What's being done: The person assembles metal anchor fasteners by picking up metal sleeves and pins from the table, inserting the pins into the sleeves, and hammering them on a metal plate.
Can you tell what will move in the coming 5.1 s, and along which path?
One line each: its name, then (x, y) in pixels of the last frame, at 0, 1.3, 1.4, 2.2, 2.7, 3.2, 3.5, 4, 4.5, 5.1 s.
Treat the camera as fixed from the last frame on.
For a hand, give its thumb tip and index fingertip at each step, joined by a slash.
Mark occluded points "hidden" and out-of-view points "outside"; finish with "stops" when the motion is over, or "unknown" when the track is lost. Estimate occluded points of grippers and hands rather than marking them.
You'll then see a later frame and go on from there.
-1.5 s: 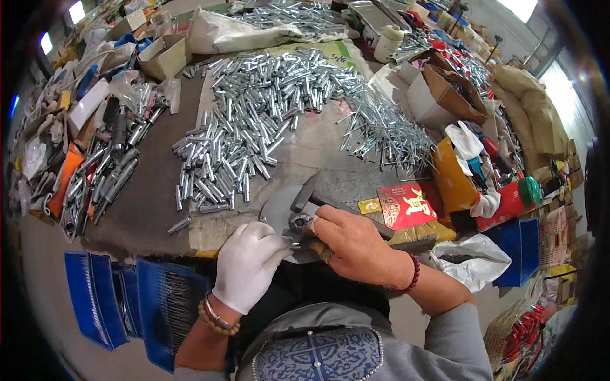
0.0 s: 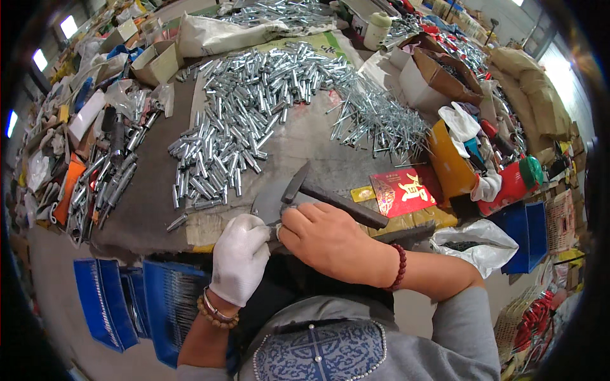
hammer with dark handle: (326, 196) (326, 196) (326, 196) (328, 214) (338, 233) (325, 235) (321, 209) (326, 207) stops
silver metal sleeve: (273, 231) (271, 220) (278, 228) (284, 234) (283, 236) (282, 235) (281, 240) (280, 241) (252, 249) hidden
thin metal pin: hidden hidden hidden (311, 228) (321, 227) (330, 225) (310, 233) (301, 266) (277, 285) hidden
left hand: (264, 243)/(268, 236) (264, 239)/(265, 234) (268, 241)/(267, 237) (276, 241)/(274, 235) (275, 242)/(272, 238) (274, 242)/(271, 238) (272, 246)/(272, 238) (272, 258)/(261, 231) (259, 266)/(237, 239) (188, 324)/(182, 324)
right hand: (299, 246)/(291, 234) (299, 238)/(293, 230) (304, 236)/(297, 228) (355, 237)/(338, 209) (347, 256)/(324, 238) (344, 253)/(315, 233) (347, 232)/(327, 210) (313, 284)/(321, 269) (306, 287)/(296, 262) (342, 213)/(339, 190)

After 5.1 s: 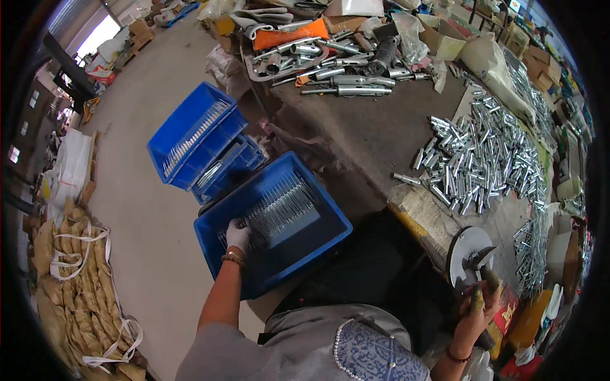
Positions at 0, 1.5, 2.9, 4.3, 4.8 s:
silver metal sleeve: (407, 179) (453, 260) (453, 270) hidden hidden
left hand: (249, 225)/(243, 219) (437, 258)/(441, 250) (436, 263)/(446, 259) (429, 256)/(435, 253) (427, 261)/(435, 257)
right hand: (477, 286)/(486, 269) (512, 275)/(515, 272) (459, 294)/(464, 288) (453, 275)/(462, 256) (443, 278)/(459, 256)

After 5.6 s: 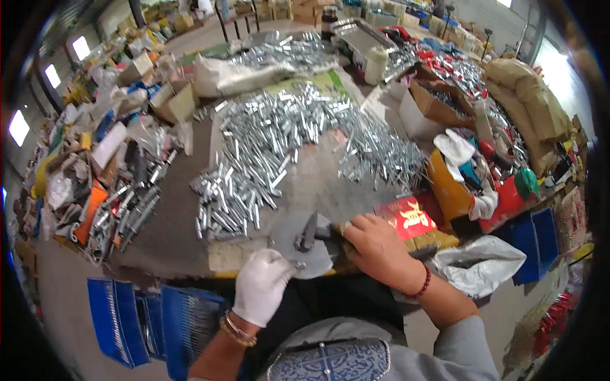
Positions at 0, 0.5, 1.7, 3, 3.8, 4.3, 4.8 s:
hammer with dark handle: (332, 232) (332, 267) (332, 235) stops
silver metal sleeve: (227, 235) (227, 235) (227, 235) (227, 235) (230, 238) (231, 247) (262, 256)
left hand: (291, 273)/(288, 269) (291, 277)/(291, 269) (290, 287)/(272, 263) (190, 347)/(184, 348) (223, 247)/(223, 237) (240, 257)/(238, 242) (288, 272)/(285, 265)
right hand: (350, 247)/(341, 230) (354, 279)/(332, 265) (316, 315)/(320, 306) (350, 256)/(343, 243) (380, 239)/(379, 231) (403, 205)/(405, 198) (338, 265)/(338, 251)

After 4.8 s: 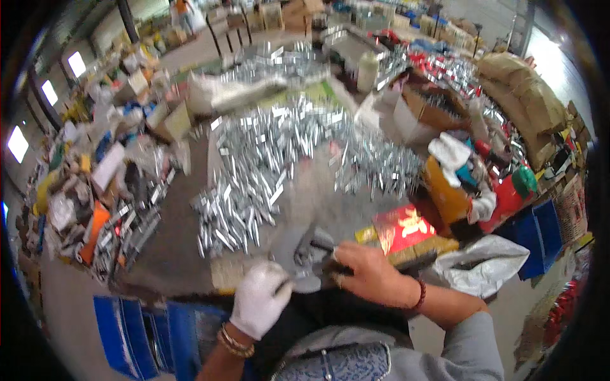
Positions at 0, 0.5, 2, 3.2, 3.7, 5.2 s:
silver metal sleeve: (264, 271) (297, 278) stops
right hand: (339, 276)/(338, 263) (339, 281)/(336, 275) (359, 229)/(363, 221) (361, 210)/(366, 197) (327, 273)/(326, 257) (319, 287)/(313, 276)

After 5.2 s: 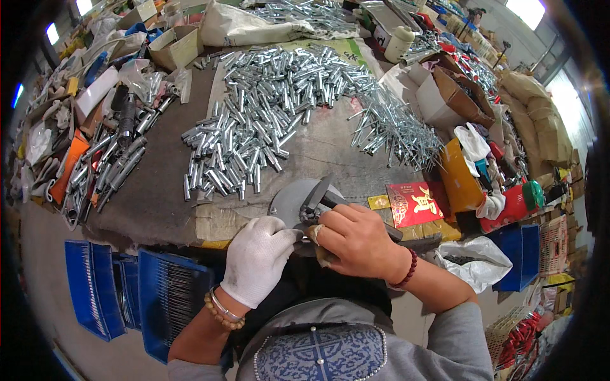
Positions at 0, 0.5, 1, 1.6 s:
hammer with dark handle: (338, 202) (338, 202) (340, 203) (337, 249)
right hand: (321, 250)/(319, 237) (320, 252)/(317, 233) (353, 233)/(347, 207) (353, 260)/(336, 252)

